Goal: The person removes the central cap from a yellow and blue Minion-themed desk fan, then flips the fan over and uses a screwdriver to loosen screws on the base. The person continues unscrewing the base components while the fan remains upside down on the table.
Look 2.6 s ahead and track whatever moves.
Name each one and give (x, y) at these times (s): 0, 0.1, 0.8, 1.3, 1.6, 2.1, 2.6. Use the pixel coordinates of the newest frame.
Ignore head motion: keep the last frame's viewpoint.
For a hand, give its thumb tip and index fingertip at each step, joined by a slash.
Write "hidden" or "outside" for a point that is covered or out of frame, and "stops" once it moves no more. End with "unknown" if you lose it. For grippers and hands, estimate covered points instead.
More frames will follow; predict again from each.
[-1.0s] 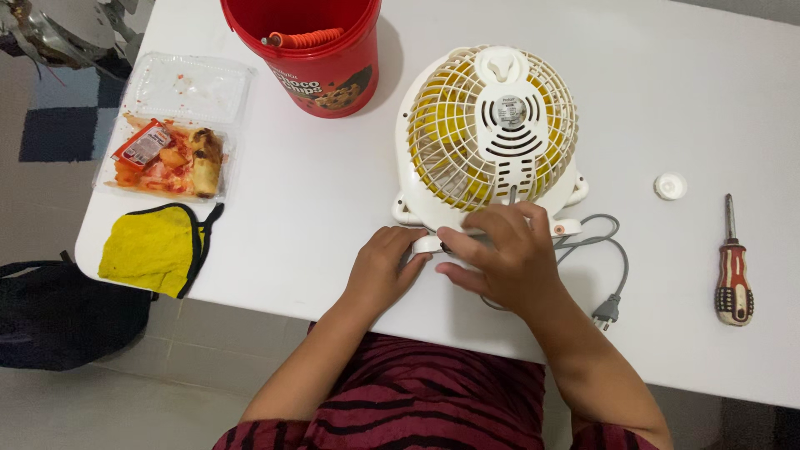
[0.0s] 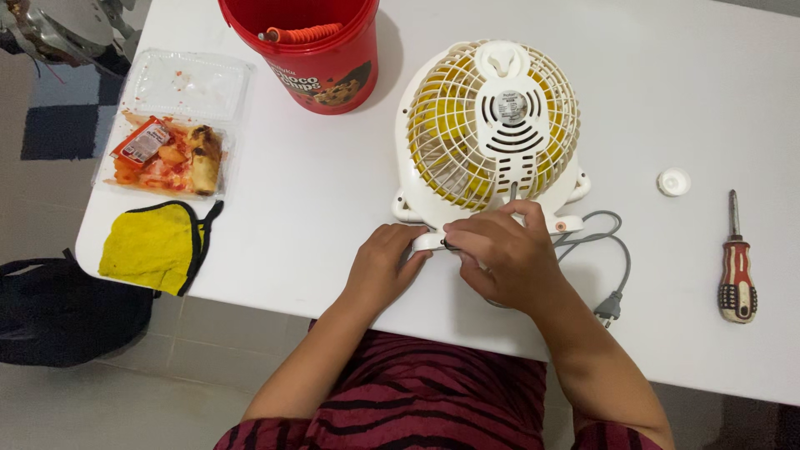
right hand: (455, 254)/(451, 234) (447, 258)/(448, 235) (448, 251)/(452, 237) (443, 255)/(441, 230) (438, 258)/(436, 234) (444, 254)/(447, 224) (454, 255)/(453, 233)

